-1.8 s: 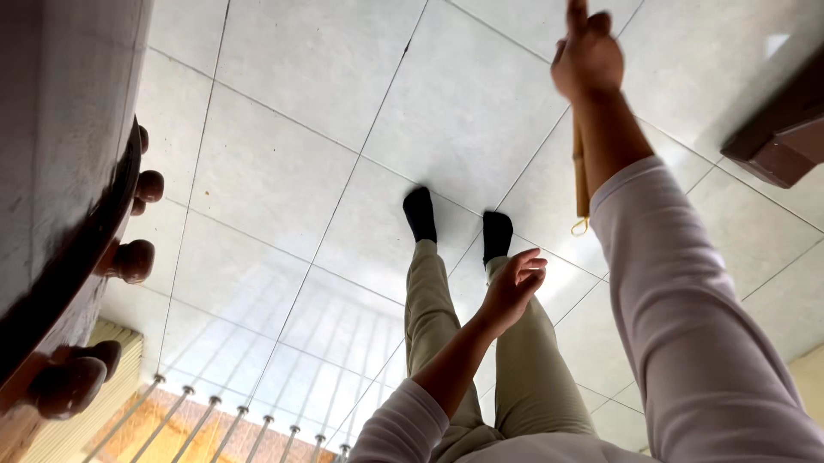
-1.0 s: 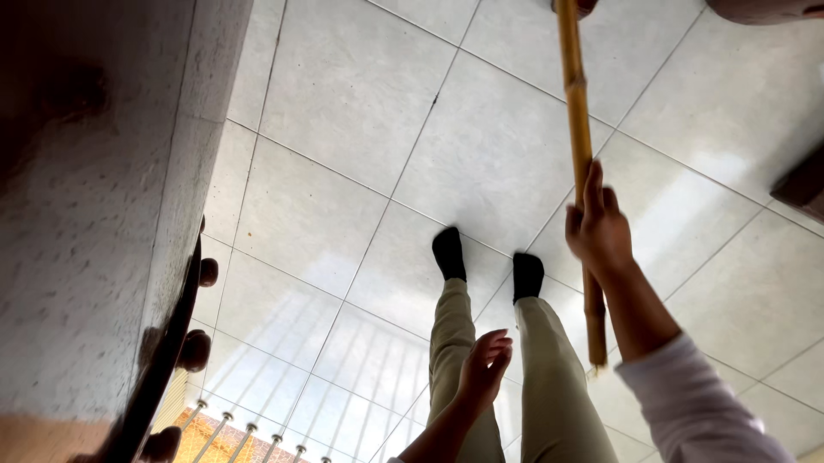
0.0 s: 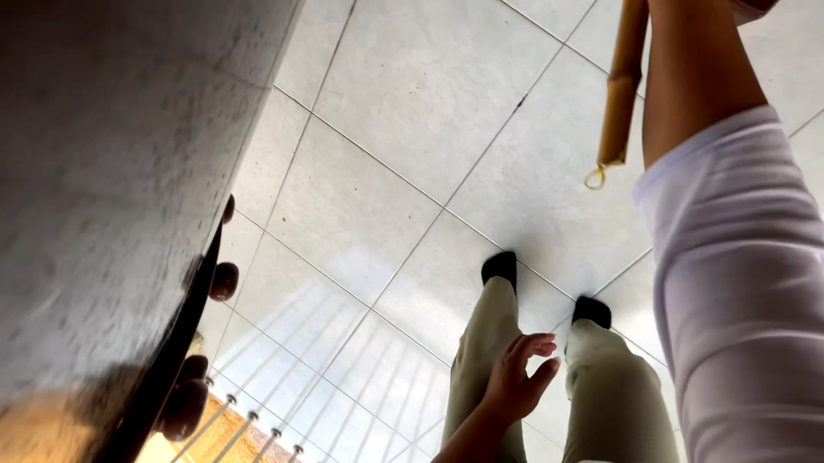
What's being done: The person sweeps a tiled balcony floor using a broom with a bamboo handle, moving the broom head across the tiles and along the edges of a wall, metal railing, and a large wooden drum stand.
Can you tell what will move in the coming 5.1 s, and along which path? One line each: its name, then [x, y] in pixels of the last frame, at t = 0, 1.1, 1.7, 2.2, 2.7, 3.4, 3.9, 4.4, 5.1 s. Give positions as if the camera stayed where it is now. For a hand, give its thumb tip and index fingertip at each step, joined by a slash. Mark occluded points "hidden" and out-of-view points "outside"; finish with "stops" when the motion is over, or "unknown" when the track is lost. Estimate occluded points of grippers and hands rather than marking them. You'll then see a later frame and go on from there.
straw broom with bamboo handle: [628, 51] [669, 74] [490, 313] [424, 329] outside outside outside outside outside
left hand: [556, 365]/[549, 341] [550, 462]/[544, 444] outside outside outside outside outside outside outside
right hand: [581, 15]/outside [652, 128]/[689, 43] [551, 429]/[550, 371] [453, 396]/[459, 356] outside [264, 432]/[274, 441] outside [239, 456]/outside [21, 388]/[31, 389]

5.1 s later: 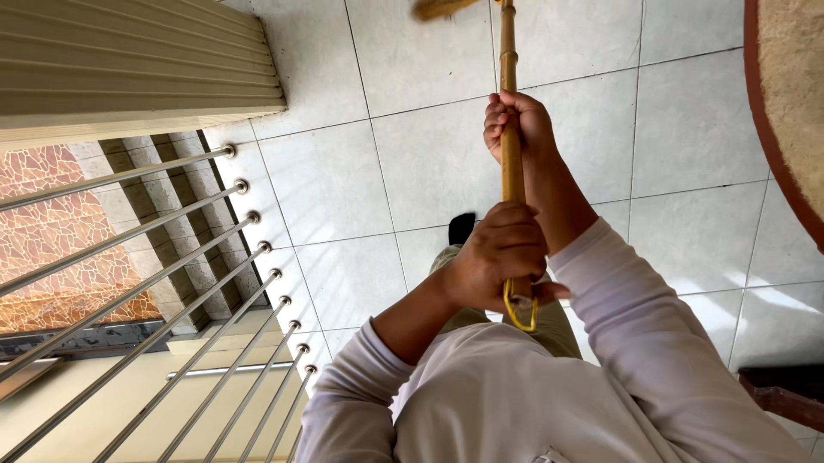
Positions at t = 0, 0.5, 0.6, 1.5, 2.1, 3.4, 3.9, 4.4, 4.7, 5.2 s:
straw broom with bamboo handle: [509, 59] [697, 249] [688, 227] outside outside outside [424, 30] outside outside outside
left hand: [570, 295]/[527, 275] [699, 245]/[671, 237] [723, 228]/[704, 221] outside outside outside outside outside outside outside
right hand: [502, 90]/[496, 97] [633, 202]/[628, 208] [636, 183]/[633, 188] outside outside outside [438, 123]/[445, 125] outside outside [410, 46]/[418, 50]

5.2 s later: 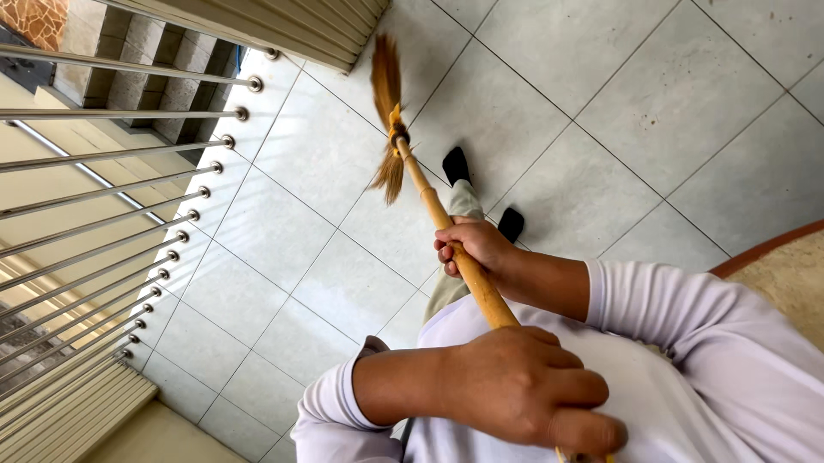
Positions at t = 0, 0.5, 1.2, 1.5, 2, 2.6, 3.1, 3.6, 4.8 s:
straw broom with bamboo handle: [429, 195] [407, 104] [466, 40] outside outside outside outside outside outside
left hand: [579, 438]/[589, 426] [524, 184]/[519, 166] [605, 151]/[591, 129] [780, 106]/[753, 88] outside outside outside outside outside
right hand: [439, 234]/[442, 238] [445, 132]/[442, 137] [488, 84]/[486, 89] [642, 56]/[639, 61] outside outside outside outside outside

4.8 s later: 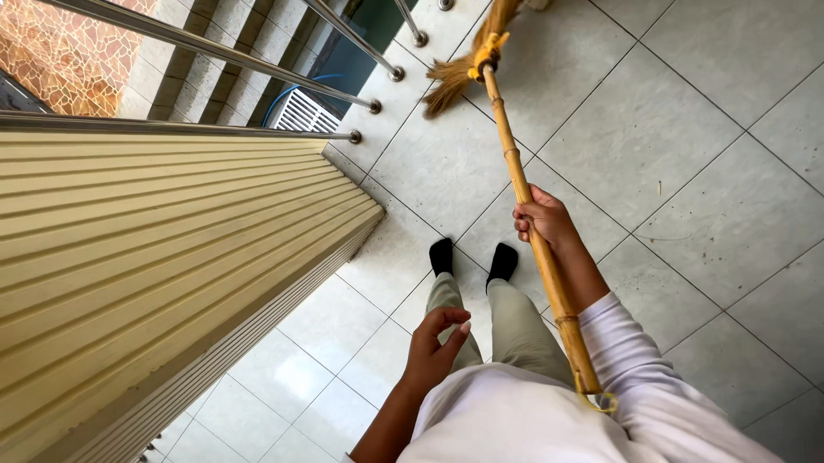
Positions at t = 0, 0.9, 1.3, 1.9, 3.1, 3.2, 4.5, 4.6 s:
straw broom with bamboo handle: [511, 152] [616, 193] [565, 286] [706, 295] [736, 384] [707, 406] outside outside
left hand: [469, 323]/[468, 312] [449, 339]/[449, 328] [490, 353]/[489, 339] [518, 369]/[517, 357] outside [572, 452]/outside outside outside
right hand: [518, 199]/[514, 188] [619, 223]/[615, 217] [584, 368]/[579, 330] [683, 325]/[687, 319] [674, 384]/[686, 386] [653, 398]/[659, 401] outside outside

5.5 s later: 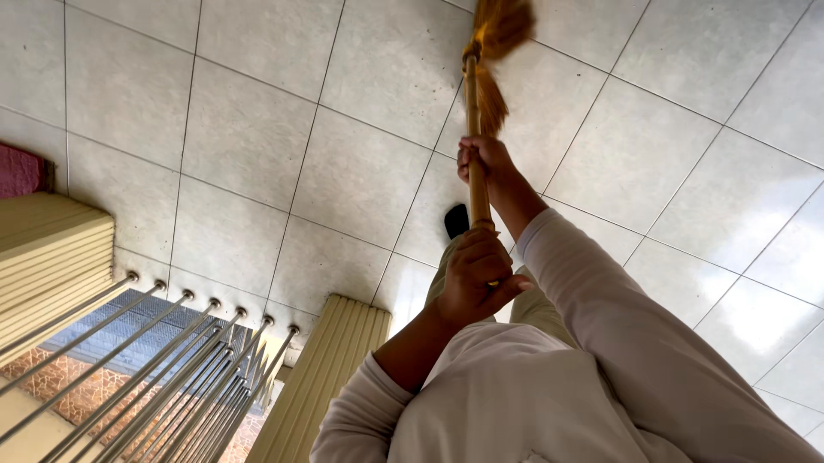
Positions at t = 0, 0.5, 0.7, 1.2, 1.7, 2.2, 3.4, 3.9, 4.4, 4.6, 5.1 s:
straw broom with bamboo handle: [472, 116] [541, 220] [482, 210] [416, 114] [506, 173] [655, 199] outside outside [591, 3] [557, 4] [690, 60]
left hand: [536, 281]/[499, 279] [468, 462]/[420, 439] [538, 310]/[491, 318] [481, 345]/[436, 355] [550, 312]/[504, 321] [549, 297]/[528, 300] [723, 16]/outside [638, 111]/[634, 98] [500, 129]/[507, 114] [478, 132]/[486, 114] [505, 166]/[531, 124]
right hand: [463, 138]/[466, 143] [526, 232]/[526, 242] [481, 210]/[487, 220] [416, 143]/[421, 152] [494, 169]/[496, 175] [597, 195]/[593, 199] outside [656, 53]/[698, 33] [537, 75]/[577, 70] [507, 78]/[543, 75] [598, 114]/[597, 121]

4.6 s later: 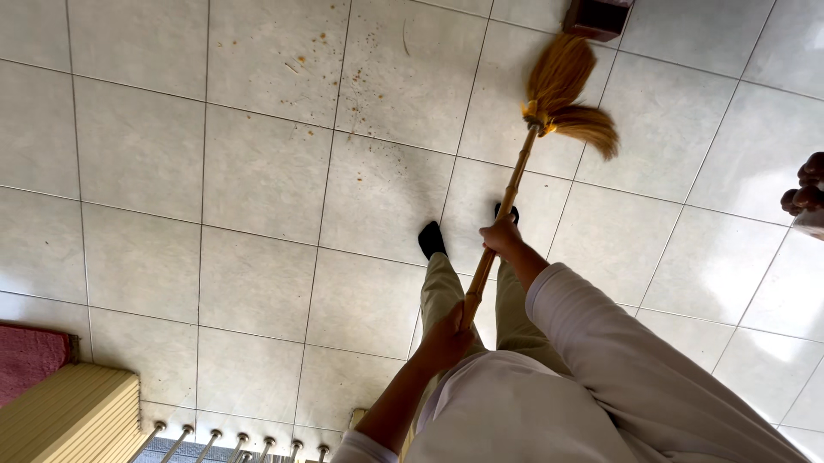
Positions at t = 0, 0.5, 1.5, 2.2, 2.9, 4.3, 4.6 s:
straw broom with bamboo handle: [512, 188] [631, 239] [448, 162] outside [508, 101] [440, 157] [471, 127]
left hand: [472, 331]/[474, 308] [501, 371]/[515, 323] [392, 322]/[390, 278] [510, 170]/[488, 115] [480, 265]/[470, 225] [365, 294]/[370, 244] [352, 382]/[360, 302]
right hand: [482, 230]/[512, 218] [567, 268]/[568, 269] [414, 201]/[418, 204] outside [485, 148]/[491, 159] [406, 183]/[407, 189] [430, 178]/[431, 190]

